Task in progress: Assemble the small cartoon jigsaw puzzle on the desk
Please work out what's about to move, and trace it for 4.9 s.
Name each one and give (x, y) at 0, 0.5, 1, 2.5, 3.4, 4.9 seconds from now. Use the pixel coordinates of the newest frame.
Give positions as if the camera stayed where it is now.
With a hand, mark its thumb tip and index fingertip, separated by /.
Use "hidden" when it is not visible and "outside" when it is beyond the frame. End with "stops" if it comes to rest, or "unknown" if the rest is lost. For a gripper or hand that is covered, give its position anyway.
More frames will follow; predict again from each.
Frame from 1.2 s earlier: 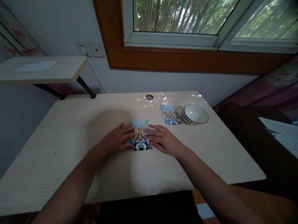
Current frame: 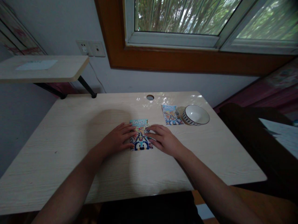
left hand: (133, 146)/(138, 135) (134, 143)/(136, 132) (130, 135)/(131, 124) unknown
right hand: (150, 141)/(144, 136) (159, 130)/(157, 123) (159, 130)/(158, 121) (161, 128)/(160, 121) (164, 127)/(163, 121) (152, 131)/(149, 119)

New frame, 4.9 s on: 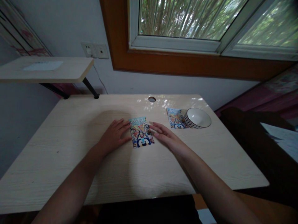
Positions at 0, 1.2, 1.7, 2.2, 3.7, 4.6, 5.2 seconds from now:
small cartoon jigsaw puzzle: (141, 132) (141, 132) (141, 134) (141, 134) (164, 124) (167, 125) (167, 125)
white bowl with dark stripes: (198, 118) (198, 118) (198, 118) (198, 118) (198, 118) (199, 117) (205, 116)
left hand: (132, 138)/(132, 126) (131, 138)/(132, 126) (131, 137)/(133, 125) (121, 125)/(122, 118) (123, 127)/(126, 124) stops
right hand: (154, 133)/(150, 121) (145, 142)/(143, 128) (144, 142)/(143, 129) (131, 140)/(134, 125) (159, 127)/(158, 120) (188, 121)/(185, 112) (182, 122)/(180, 114)

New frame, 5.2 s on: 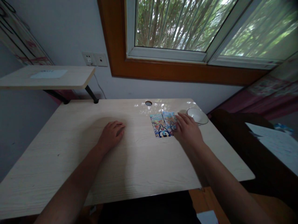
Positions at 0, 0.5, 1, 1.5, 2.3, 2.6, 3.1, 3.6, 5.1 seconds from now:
small cartoon jigsaw puzzle: (161, 125) (161, 125) (161, 125) (161, 125) (161, 125) (161, 125) (164, 125) (161, 127) (145, 135)
cartoon reference picture card: (171, 121) (172, 121) (173, 119) (172, 117) (174, 114) (177, 113) stops
left hand: (123, 131)/(125, 127) (123, 131)/(125, 127) (123, 132)/(126, 127) (123, 132)/(126, 127) (123, 132)/(126, 127) (124, 132)/(126, 126) (124, 132)/(126, 127) (125, 133)/(128, 128) (146, 153)/(152, 144)
right hand: (176, 123)/(175, 116) (173, 127)/(174, 118) (172, 123)/(173, 121) (172, 119)/(170, 117) (174, 122)/(167, 119) (177, 120)/(170, 117) (175, 132)/(174, 125) (173, 133)/(169, 128) (168, 135)/(162, 129)

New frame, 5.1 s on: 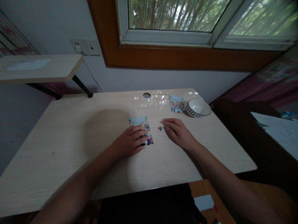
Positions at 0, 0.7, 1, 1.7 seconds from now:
right hand: (167, 128)/(161, 123) (161, 131)/(157, 127) (160, 129)/(157, 126) (157, 128)/(156, 129)

